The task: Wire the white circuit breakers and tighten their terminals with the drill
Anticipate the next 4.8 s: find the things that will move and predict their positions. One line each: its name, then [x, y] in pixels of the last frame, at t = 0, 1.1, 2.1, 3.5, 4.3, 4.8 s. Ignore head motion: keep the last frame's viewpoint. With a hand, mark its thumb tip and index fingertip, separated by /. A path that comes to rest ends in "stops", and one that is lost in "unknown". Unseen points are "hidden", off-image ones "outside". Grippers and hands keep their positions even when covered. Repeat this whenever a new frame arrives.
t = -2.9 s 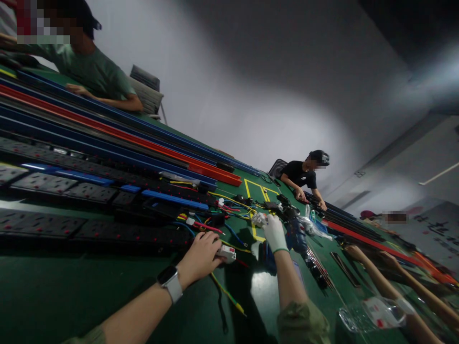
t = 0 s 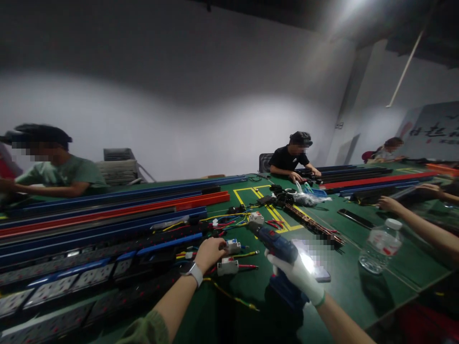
blue cordless drill: [283, 256] [271, 271] hidden [268, 269] stops
right hand: [269, 254]/[267, 254] [258, 274]/[256, 263] unknown

